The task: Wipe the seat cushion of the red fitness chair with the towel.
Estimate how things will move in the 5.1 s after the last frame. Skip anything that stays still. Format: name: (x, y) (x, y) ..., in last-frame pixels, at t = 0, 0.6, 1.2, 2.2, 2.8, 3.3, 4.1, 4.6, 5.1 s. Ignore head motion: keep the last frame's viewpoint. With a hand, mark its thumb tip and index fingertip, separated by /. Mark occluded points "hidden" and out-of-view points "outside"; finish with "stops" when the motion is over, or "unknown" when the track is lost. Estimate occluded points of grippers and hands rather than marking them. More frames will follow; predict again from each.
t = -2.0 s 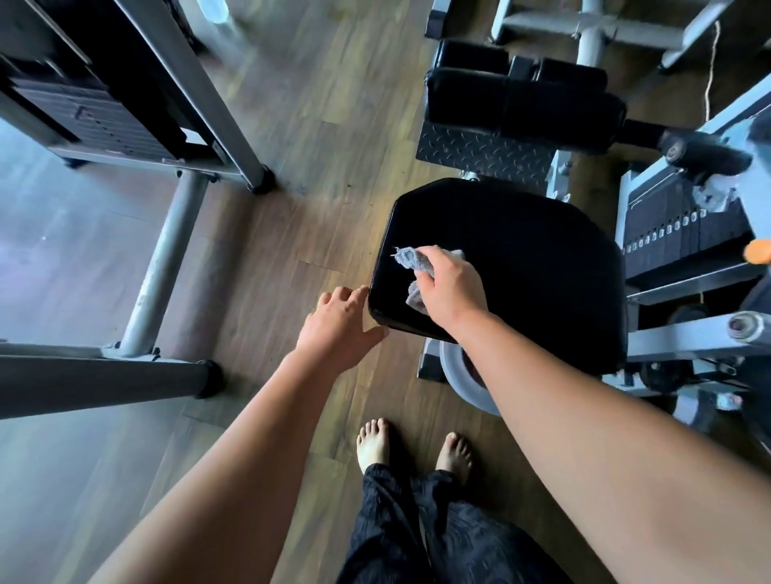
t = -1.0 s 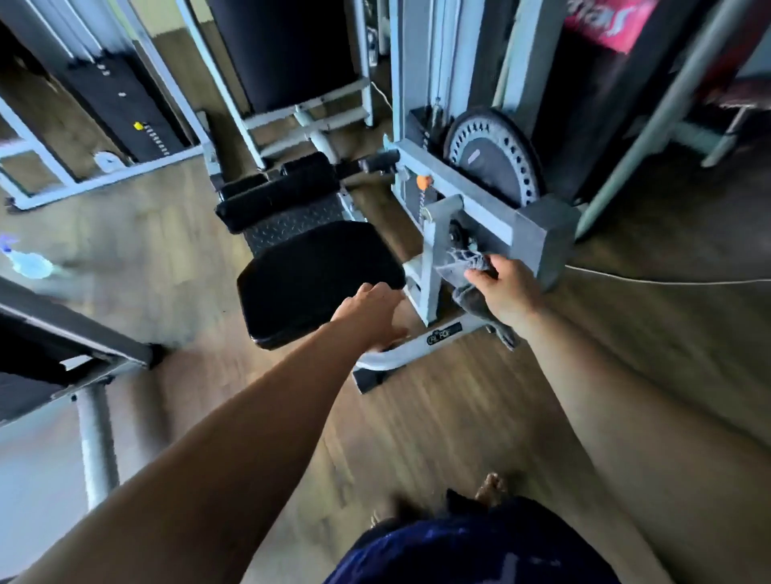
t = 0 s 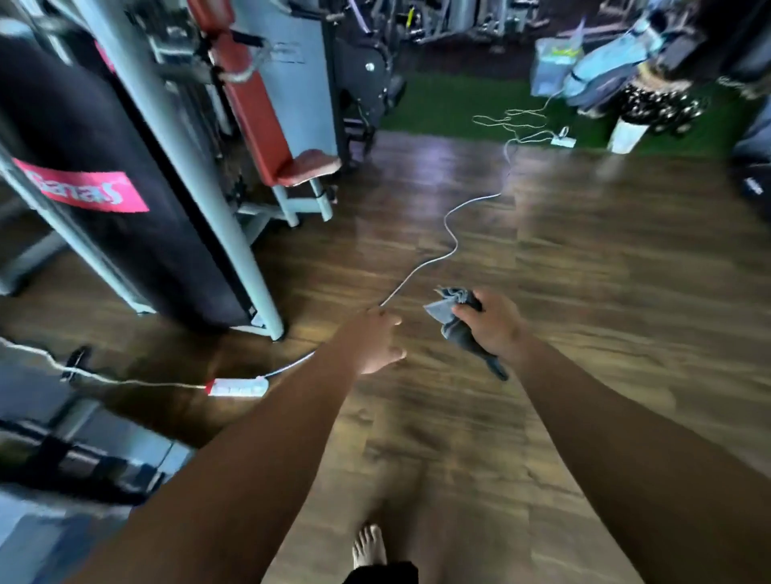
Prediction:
gray towel: (458, 323) (496, 200) (483, 121) (376, 93) (330, 116) (318, 155) stops
left hand: (405, 353)/(397, 319) (456, 214)/(452, 201) (450, 135)/(446, 129) (363, 108)/(354, 109) (330, 128)/(320, 131) (316, 162)/(305, 163) stops
right hand: (454, 308)/(457, 312) (497, 192)/(504, 195) (483, 117)/(488, 117) (373, 84)/(373, 90) (325, 108)/(325, 114) (315, 153)/(312, 158) (313, 156)/(305, 160) stops

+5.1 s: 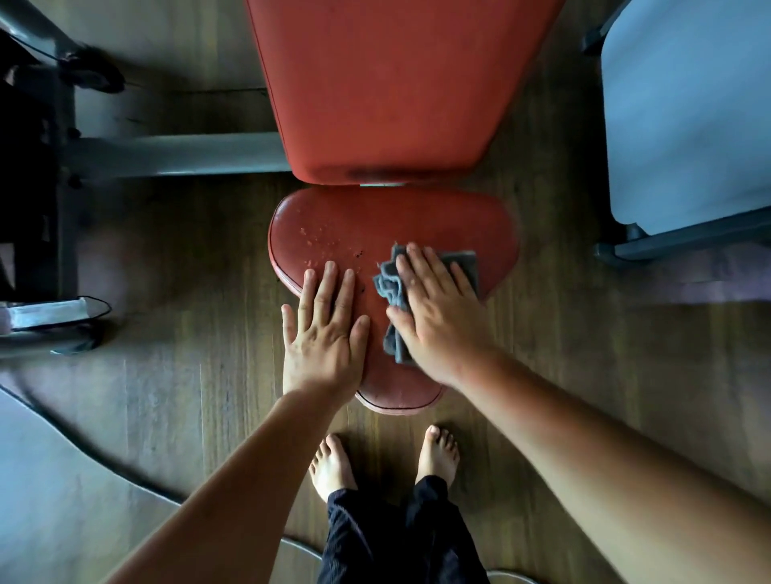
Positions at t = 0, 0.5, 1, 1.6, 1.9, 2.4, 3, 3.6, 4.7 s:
gray towel: (419, 296) (420, 338) (422, 348) (448, 270) (419, 219) (335, 237) (335, 257) (345, 281) (369, 239)
left hand: (360, 316)/(344, 271) (362, 313)/(349, 270) (361, 313)/(348, 270) (364, 311)/(352, 267) (366, 314)/(350, 269) (363, 313)/(283, 285) (378, 319)/(286, 281) (390, 336)/(297, 292) (390, 332)/(296, 291)
right hand: (391, 307)/(405, 260) (388, 348)/(407, 298) (391, 361)/(412, 312) (426, 277)/(442, 239) (386, 222)/(406, 181) (322, 254)/(308, 205) (335, 284)/(303, 244) (342, 312)/(309, 273) (360, 263)/(340, 223)

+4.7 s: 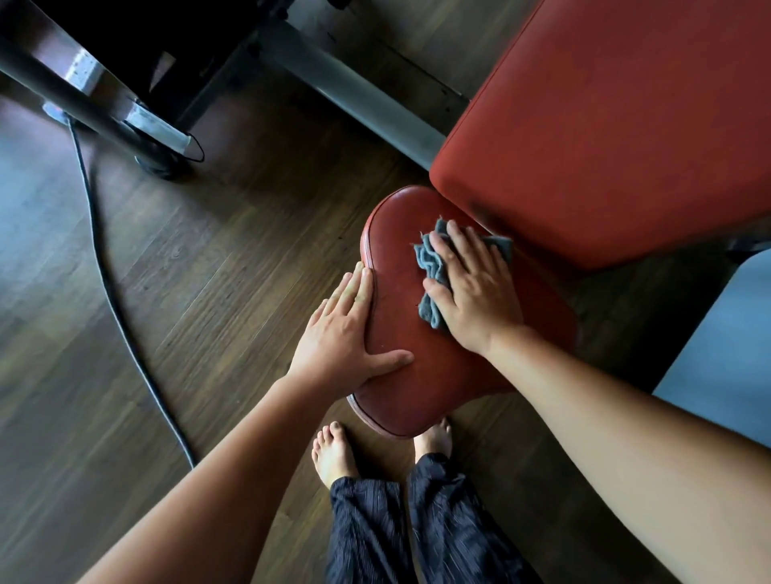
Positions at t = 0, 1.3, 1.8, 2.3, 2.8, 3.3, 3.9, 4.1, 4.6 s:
gray towel: (453, 267) (457, 306) (412, 370) (406, 343) (396, 351) (403, 312) (408, 326) (401, 328) (436, 300)
left hand: (414, 353)/(365, 263) (419, 358)/(369, 267) (390, 448)/(354, 341) (386, 445)/(356, 336) (383, 437)/(358, 334) stops
right hand: (431, 281)/(439, 237) (423, 313)/(446, 268) (384, 391)/(389, 333) (370, 354)/(396, 301) (362, 358)/(379, 306) (376, 324)/(393, 274) (371, 334)/(399, 285) (371, 340)/(387, 291) (408, 303)/(435, 261)

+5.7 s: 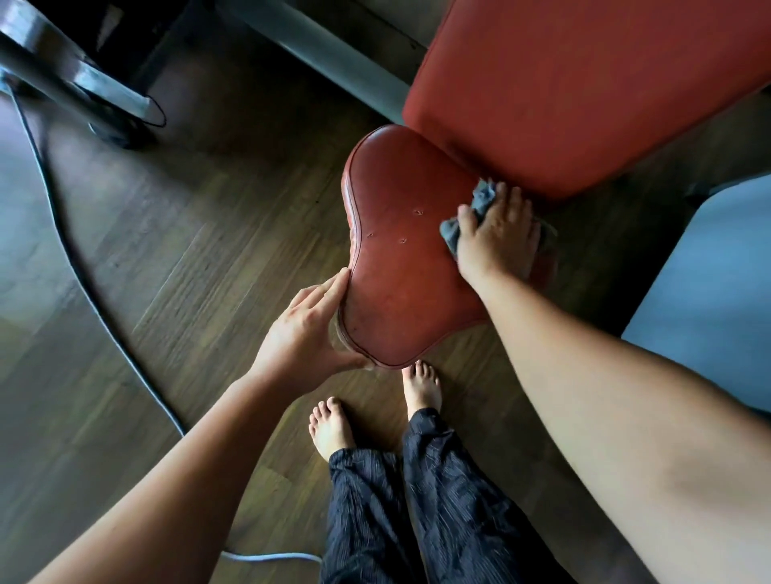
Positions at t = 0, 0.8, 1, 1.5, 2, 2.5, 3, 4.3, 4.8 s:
gray towel: (484, 222) (388, 212) (386, 230) (393, 256) (430, 254) (425, 241) (414, 187) (394, 281) (543, 419)
left hand: (378, 369)/(347, 268) (376, 367)/(346, 266) (377, 367)/(345, 266) (376, 367)/(346, 267) (377, 371)/(347, 268) (376, 367)/(346, 266) (376, 368)/(345, 266) (381, 370)/(348, 268) (393, 497)/(397, 350)
right hand: (467, 209)/(508, 187) (363, 227)/(375, 179) (369, 249)/(365, 202) (361, 265)/(378, 221) (409, 261)/(425, 221) (394, 250)/(425, 200) (388, 192)/(412, 146) (380, 295)/(382, 266) (562, 423)/(569, 372)

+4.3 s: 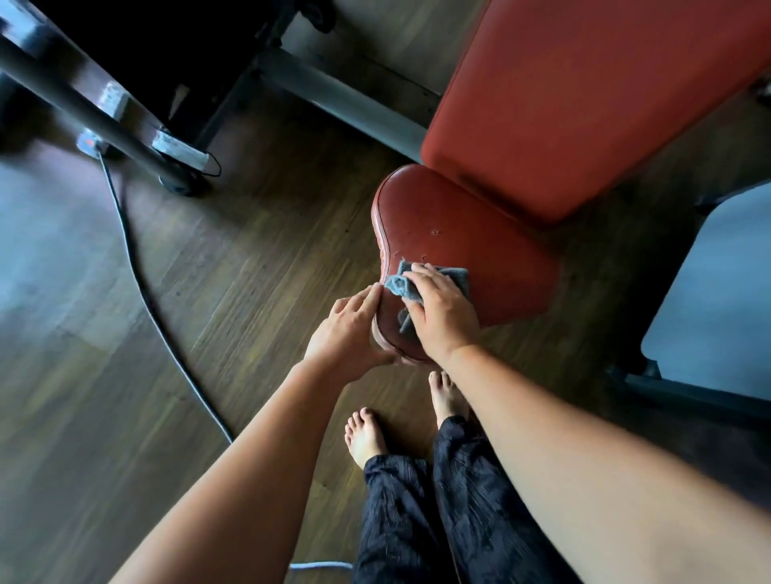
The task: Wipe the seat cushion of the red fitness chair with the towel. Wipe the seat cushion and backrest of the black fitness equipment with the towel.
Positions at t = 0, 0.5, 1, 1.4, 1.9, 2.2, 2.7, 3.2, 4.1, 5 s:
gray towel: (419, 290) (535, 370) outside outside hidden hidden hidden hidden hidden hidden
left hand: (412, 363)/(380, 281) (428, 430)/(426, 328) outside/(651, 547) outside unknown
right hand: (408, 302)/(409, 278) (546, 368)/(553, 337) outside unknown

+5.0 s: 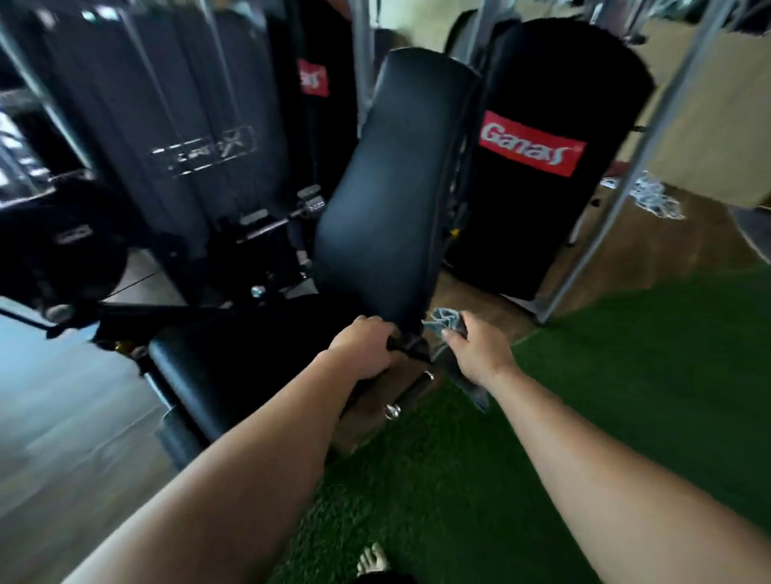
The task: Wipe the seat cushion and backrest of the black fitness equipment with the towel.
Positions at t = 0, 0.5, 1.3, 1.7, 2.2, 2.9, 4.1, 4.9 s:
gray towel: (448, 342) (352, 287) (312, 342) (302, 358) (303, 359) (277, 334) (293, 317) (320, 326)
left hand: (404, 357)/(397, 337) (339, 287)/(328, 315) (299, 351)/(285, 344) (284, 359)/(266, 359) (268, 377)/(241, 365) stops
right hand: (444, 328)/(451, 321) (347, 277)/(345, 274) (318, 327)/(314, 326) (305, 344)/(305, 326) (289, 377)/(285, 349) (259, 345)/(251, 327) (279, 321)/(275, 306) (310, 330)/(308, 314)

